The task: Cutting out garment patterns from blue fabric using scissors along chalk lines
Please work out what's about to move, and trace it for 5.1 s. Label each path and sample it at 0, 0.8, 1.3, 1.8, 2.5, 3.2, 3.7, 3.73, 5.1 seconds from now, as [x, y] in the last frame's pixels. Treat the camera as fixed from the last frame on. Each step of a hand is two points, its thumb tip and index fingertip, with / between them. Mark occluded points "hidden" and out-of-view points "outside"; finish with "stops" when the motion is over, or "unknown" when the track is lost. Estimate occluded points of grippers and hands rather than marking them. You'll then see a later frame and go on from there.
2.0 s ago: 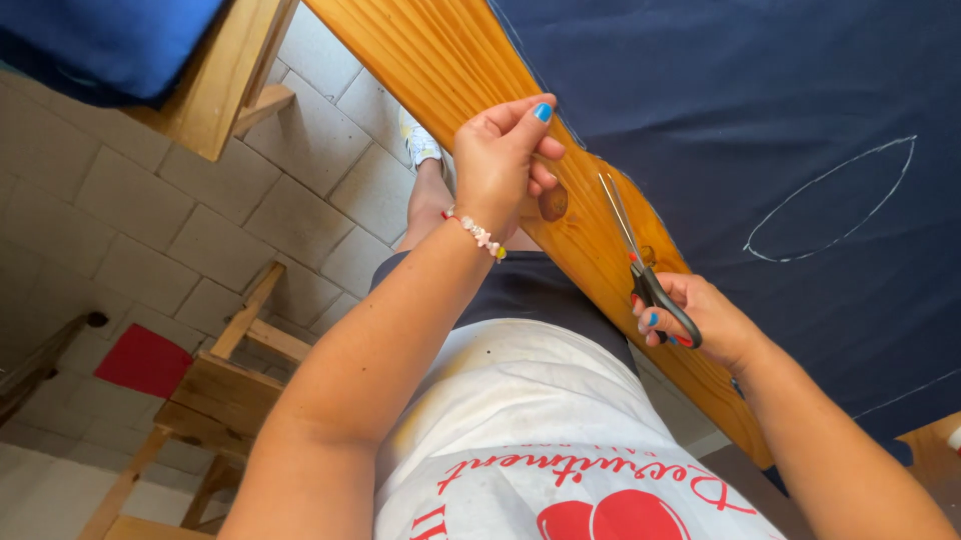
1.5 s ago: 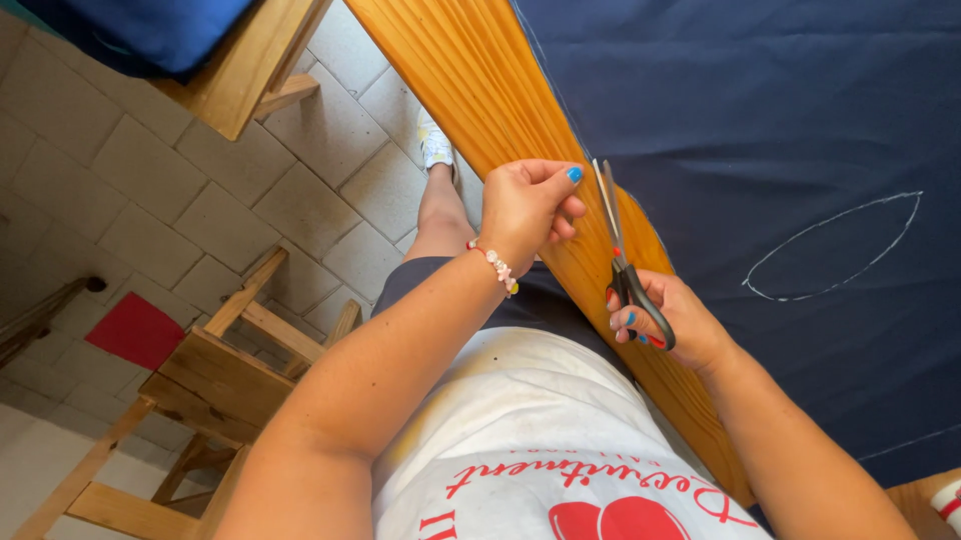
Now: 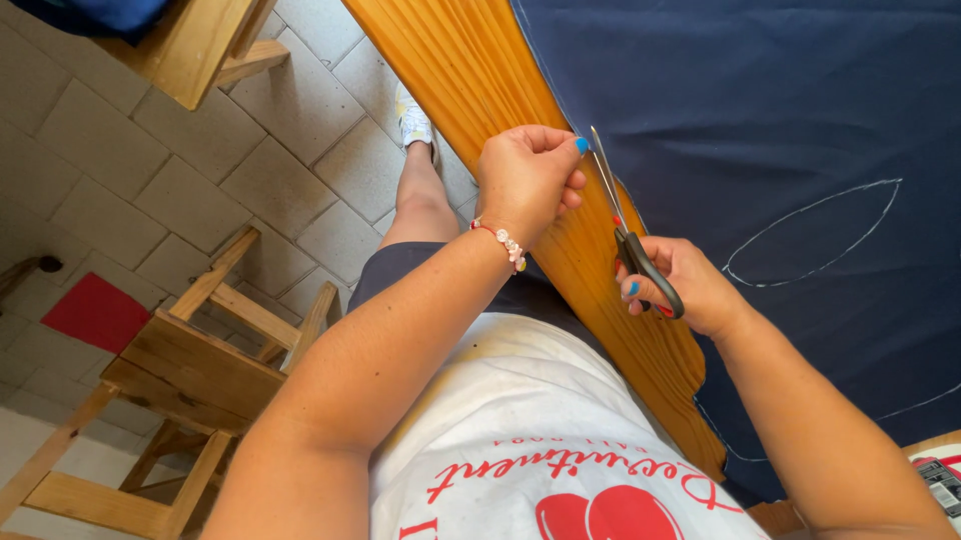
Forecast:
black and red scissors: [622, 229] [625, 207] [629, 201] [627, 203] [615, 192] [609, 189] [598, 167] [598, 167] [580, 128]
chalk-marked navy fabric sheet: [781, 187] [770, 191] [765, 191] [764, 191] [763, 187] [760, 186] [760, 181] [760, 180] [764, 157]
right hand: [612, 286]/[620, 278] [617, 267]/[637, 262] [626, 265]/[660, 261] [623, 266]/[658, 266] [605, 253]/[628, 251] [595, 248]/[627, 253] [587, 228]/[606, 227] [586, 228]/[605, 227] [562, 189]/[590, 196]

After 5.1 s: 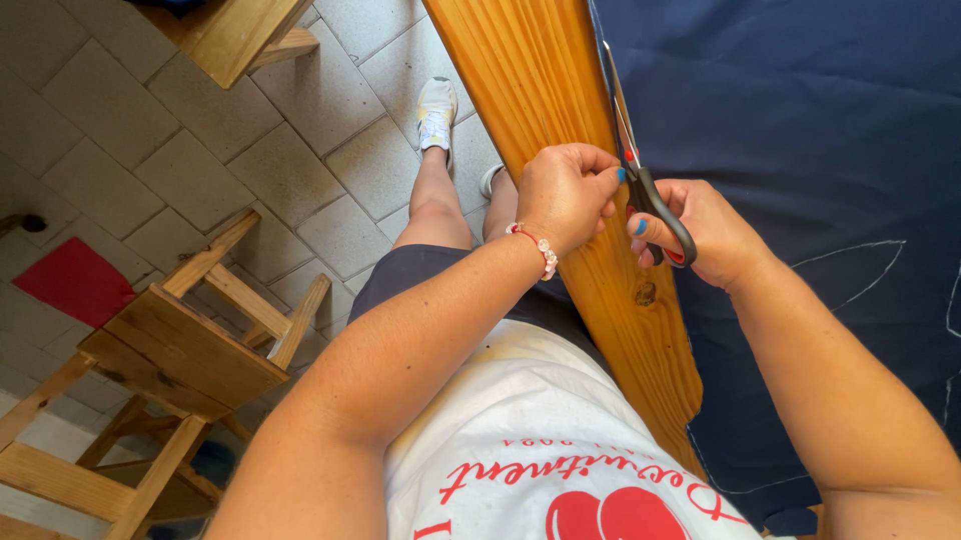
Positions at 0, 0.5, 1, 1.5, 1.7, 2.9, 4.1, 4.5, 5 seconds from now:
black and red scissors: [634, 162] [631, 159] [631, 144] [630, 126] [629, 125] [633, 134] [631, 141] [628, 119] [621, 105]
chalk-marked navy fabric sheet: [803, 210] [801, 202] [803, 200] [804, 192] [804, 190] [835, 57] [803, 132] [802, 140] [801, 132]
left hand: [613, 176]/[624, 173] [613, 176]/[622, 172] [614, 177]/[623, 176] [612, 179]/[622, 177] [612, 179]/[623, 180] outside [583, 27]/[582, 65] [569, 35]/[574, 59] [569, 37]/[576, 54]
right hand: [612, 216]/[633, 226] [608, 212]/[633, 225] [606, 198]/[633, 211] [609, 181]/[639, 197] [608, 182]/[639, 199] [614, 199]/[634, 203] [628, 206]/[634, 207] [628, 184]/[637, 190] [613, 169]/[636, 176]

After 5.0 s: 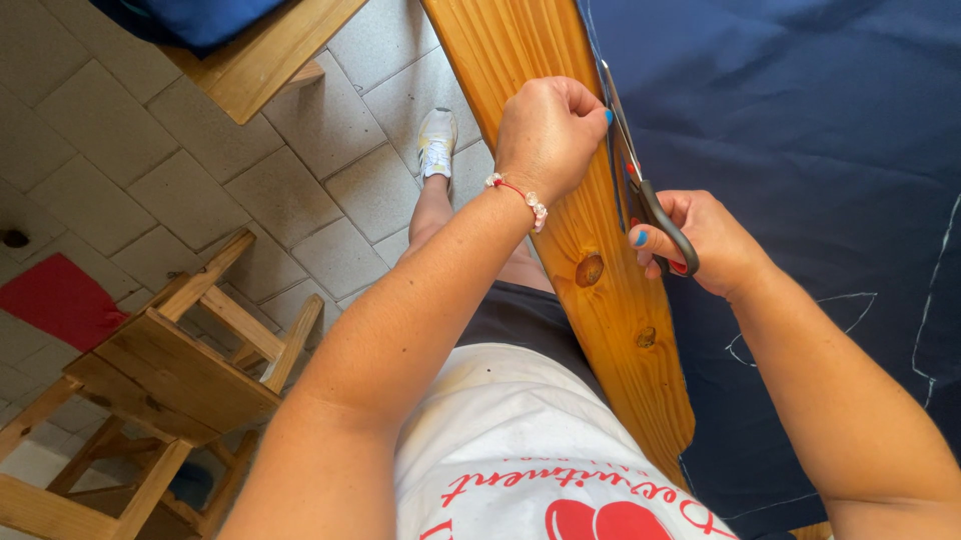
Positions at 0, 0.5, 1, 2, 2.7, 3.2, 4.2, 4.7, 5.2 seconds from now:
black and red scissors: [635, 175] [631, 164] [625, 152] [618, 111] [615, 94] [612, 83] [606, 123] [574, 127] [574, 88]
chalk-marked navy fabric sheet: [799, 218] [800, 208] [801, 197] [800, 183] [806, 179] [806, 171] [822, 104] [771, 60] [767, 59]
left hand: [592, 117]/[597, 132] [592, 118]/[599, 129] [592, 118]/[599, 128] [602, 118]/[606, 121] [598, 118]/[603, 123] [599, 120]/[603, 122] outside outside outside
right hand: [628, 233]/[647, 238] [627, 223]/[636, 225] [615, 208]/[638, 220] [599, 169]/[626, 191] [596, 148]/[622, 174] [594, 135]/[615, 164] [588, 179]/[609, 200] [550, 183]/[565, 194] [553, 142]/[558, 157]

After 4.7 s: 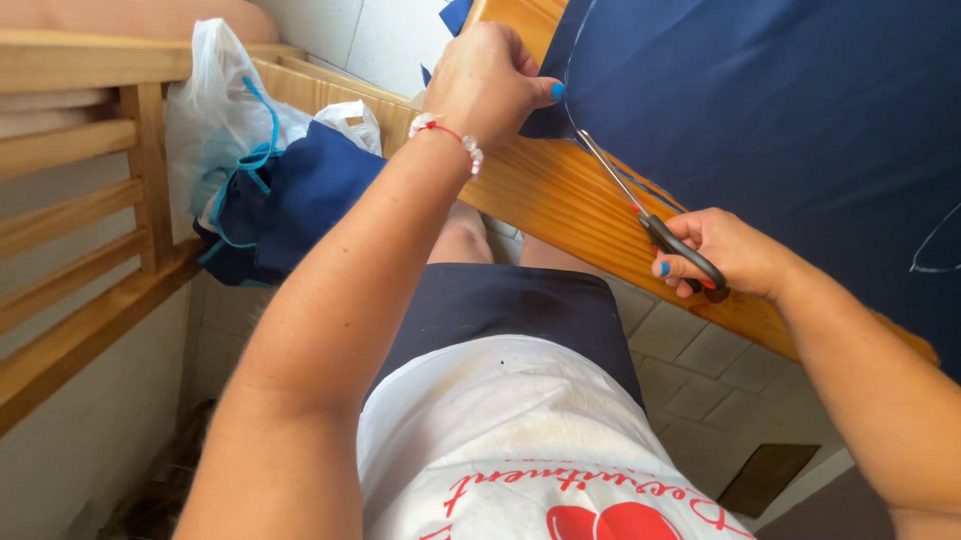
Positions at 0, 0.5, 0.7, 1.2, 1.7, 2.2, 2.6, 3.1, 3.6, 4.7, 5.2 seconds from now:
black and red scissors: [644, 214] [628, 194] [617, 184] [612, 187] [597, 192] [586, 195] [576, 179] [572, 168] [563, 164] [547, 160] [549, 134]
chalk-marked navy fabric sheet: [781, 127] [777, 125] [773, 118] [769, 114] [766, 116] [764, 110] [756, 109] [764, 105] [762, 105] [762, 90] [757, 88]
left hand: [554, 90]/[524, 84] [552, 109]/[504, 94] [552, 112]/[506, 97] [549, 113]/[499, 90] [552, 111]/[500, 93] [555, 111]/[514, 108] [556, 112]/[528, 115] [557, 112]/[528, 111] [543, 113]/[531, 111] [555, 44]/[547, 52] [548, 50]/[546, 61]
right hand: [651, 269]/[667, 263] [637, 247]/[645, 244] [624, 240]/[638, 236] [612, 241]/[629, 241] [589, 246]/[609, 251] [575, 248]/[588, 258] [565, 233]/[569, 243] [556, 221]/[566, 229] [538, 211]/[549, 235] [514, 198]/[519, 216] [513, 166]/[515, 189]

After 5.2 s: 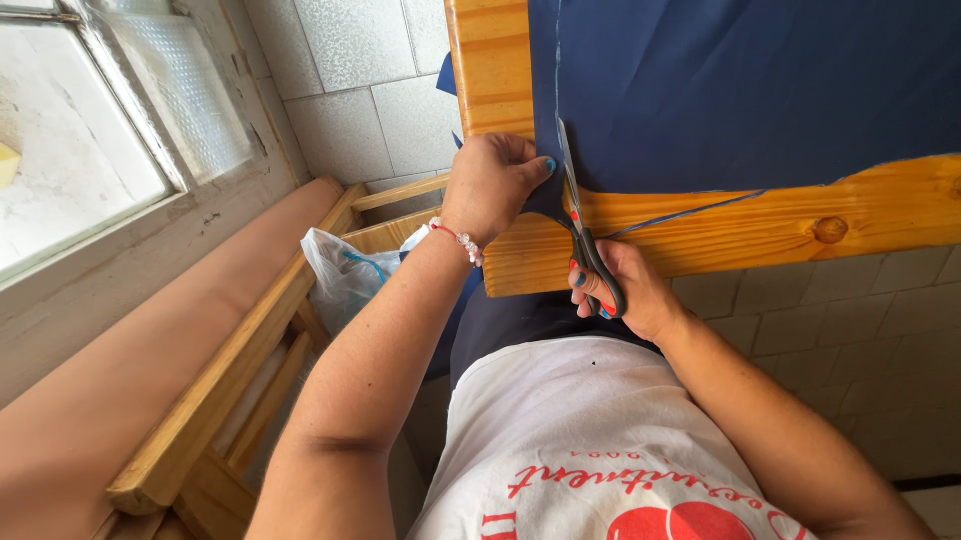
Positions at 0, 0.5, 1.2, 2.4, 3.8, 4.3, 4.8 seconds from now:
black and red scissors: [578, 224] [572, 222] [570, 201] [571, 159] [567, 107] [566, 98] [573, 106]
chalk-marked navy fabric sheet: [746, 90] [745, 87] [751, 82] [758, 67] [766, 43] [771, 35] outside
left hand: [541, 165]/[544, 171] [543, 168]/[545, 172] [544, 168]/[547, 176] [544, 176]/[548, 179] [538, 182]/[543, 180] [538, 180]/[543, 179] [518, 157]/[513, 165]
right hand: [563, 269]/[575, 277] [555, 270]/[573, 283] [550, 245]/[567, 261] [549, 205]/[564, 232] [547, 152]/[558, 186] [545, 143]/[557, 179] [550, 164]/[564, 196]

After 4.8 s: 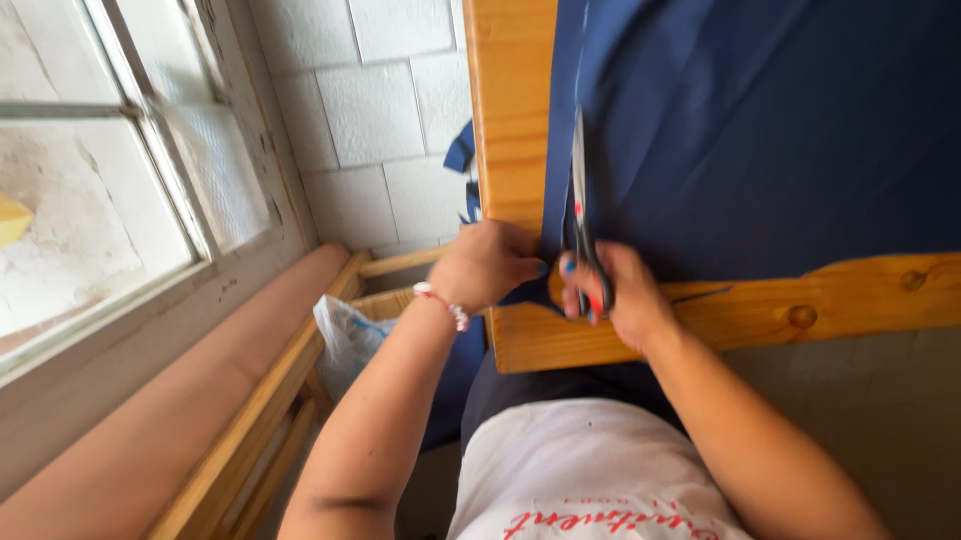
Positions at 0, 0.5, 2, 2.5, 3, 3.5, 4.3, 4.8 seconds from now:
black and red scissors: [580, 214] [793, 250] [600, 253] [565, 210] [565, 200] [566, 185] [563, 153] [563, 139]
chalk-marked navy fabric sheet: [758, 138] [859, 63] [766, 104] [738, 100] [731, 89] [730, 78] [734, 57] [737, 50]
left hand: [532, 251]/[526, 257] outside [522, 212]/[516, 211] [513, 210]/[527, 194] [508, 211]/[526, 190] stops
right hand: [561, 261]/[572, 287] [728, 280]/[745, 277] [589, 299]/[601, 325] [546, 250]/[553, 278] [542, 239]/[554, 262] [542, 224]/[555, 245] [541, 195]/[552, 222] [541, 178]/[553, 212]

